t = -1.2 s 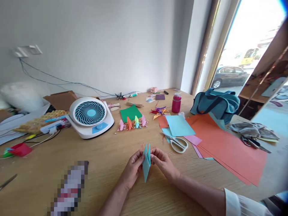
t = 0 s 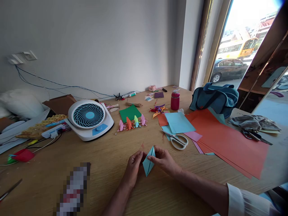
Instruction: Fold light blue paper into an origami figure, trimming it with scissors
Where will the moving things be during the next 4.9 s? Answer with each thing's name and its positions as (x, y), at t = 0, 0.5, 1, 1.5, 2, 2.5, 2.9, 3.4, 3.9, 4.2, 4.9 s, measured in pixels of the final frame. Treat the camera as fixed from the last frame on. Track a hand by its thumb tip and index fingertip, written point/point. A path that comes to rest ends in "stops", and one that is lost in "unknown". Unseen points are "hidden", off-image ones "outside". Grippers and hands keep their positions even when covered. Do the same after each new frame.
left hand: (145, 152)/(147, 159) (153, 160)/(150, 159) (150, 157)/(148, 159) (150, 155)/(148, 155) (149, 156)/(147, 153) (151, 159)/(150, 157) (149, 158)/(150, 157) (144, 157)/(145, 155) (147, 155)/(147, 155) (147, 155)/(147, 155) (147, 156)/(150, 153)
right hand: (147, 158)/(152, 158) (147, 157)/(151, 157) (148, 154)/(150, 158) (148, 155)/(151, 156) (148, 158)/(151, 153) (150, 155)/(152, 154) (153, 154)/(155, 155) (154, 157)/(150, 156) (153, 160)/(150, 160) (152, 160)/(150, 159) (150, 155)/(152, 151)

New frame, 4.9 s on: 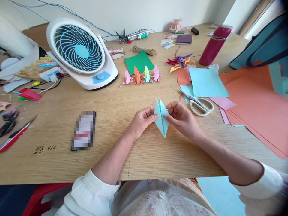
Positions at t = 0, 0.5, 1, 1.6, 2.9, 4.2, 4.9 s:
light blue folded origami paper: (162, 118) (160, 118) (159, 119) (161, 120) (160, 124) (160, 127) (167, 135)
left hand: (160, 115)/(162, 113) (162, 115)/(161, 114) (163, 117)/(160, 118) (162, 120)/(158, 123) (163, 124)/(163, 116) (157, 128)/(156, 119) (160, 142)/(162, 143)
right hand: (164, 115)/(166, 111) (161, 117)/(164, 118) (161, 118)/(163, 120) (163, 113)/(165, 115) (164, 117)/(165, 118) (169, 121)/(168, 122) (175, 136)/(170, 134)

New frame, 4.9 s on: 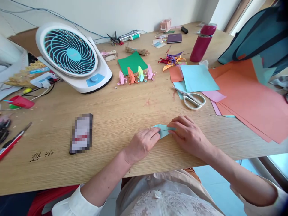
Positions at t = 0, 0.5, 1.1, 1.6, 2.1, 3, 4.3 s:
left hand: (157, 138)/(159, 139) (158, 139)/(163, 134) (160, 138)/(162, 136) (161, 138)/(162, 138) (160, 139)/(163, 137) (161, 137)/(162, 136) (159, 133)/(160, 136)
right hand: (171, 130)/(166, 128) (171, 136)/(166, 137) (173, 134)/(173, 139) (173, 134)/(172, 138) (172, 134)/(172, 137) (169, 132)/(169, 137) (173, 131)/(173, 135)

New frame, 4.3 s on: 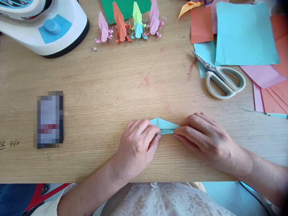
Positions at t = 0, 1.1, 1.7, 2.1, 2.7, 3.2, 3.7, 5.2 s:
left hand: (158, 134)/(159, 136) (160, 132)/(159, 136) (159, 130)/(158, 136) (160, 130)/(157, 137) (160, 130)/(158, 136) (157, 129)/(157, 136) (157, 129)/(157, 133) (157, 154)/(167, 135)
right hand: (181, 134)/(179, 138) (173, 132)/(173, 133) (175, 129)/(178, 133) (183, 129)/(183, 132) (183, 129)/(182, 131) (184, 129)/(183, 132) (184, 129)/(183, 132) (190, 146)/(177, 135)

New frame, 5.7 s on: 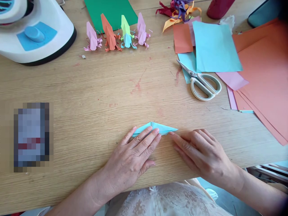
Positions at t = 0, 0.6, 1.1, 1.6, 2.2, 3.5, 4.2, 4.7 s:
left hand: (153, 156)/(161, 138) (153, 155)/(162, 138) (157, 157)/(163, 137) (158, 158)/(162, 136) (157, 156)/(162, 135) (173, 160)/(168, 133) stops
right hand: (181, 146)/(172, 135) (179, 130)/(177, 134) (180, 130)/(179, 133) (176, 148)/(164, 133) (175, 147)/(166, 133) (180, 145)/(177, 130) (180, 146)/(177, 130) (182, 146)/(172, 137)

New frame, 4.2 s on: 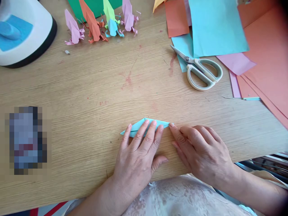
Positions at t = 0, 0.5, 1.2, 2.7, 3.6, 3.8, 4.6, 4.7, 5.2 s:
left hand: (167, 154)/(163, 128) (167, 154)/(164, 128) (143, 149)/(155, 133) (132, 156)/(143, 139) (132, 156)/(144, 142) (135, 156)/(145, 141) (139, 159)/(142, 139) (140, 160)/(142, 139) (136, 162)/(137, 140)
right hand: (176, 142)/(172, 126) (178, 142)/(167, 132) (171, 142)/(164, 130) (163, 144)/(150, 135) (165, 146)/(149, 138) (164, 145)/(150, 137) (165, 145)/(148, 136) stops

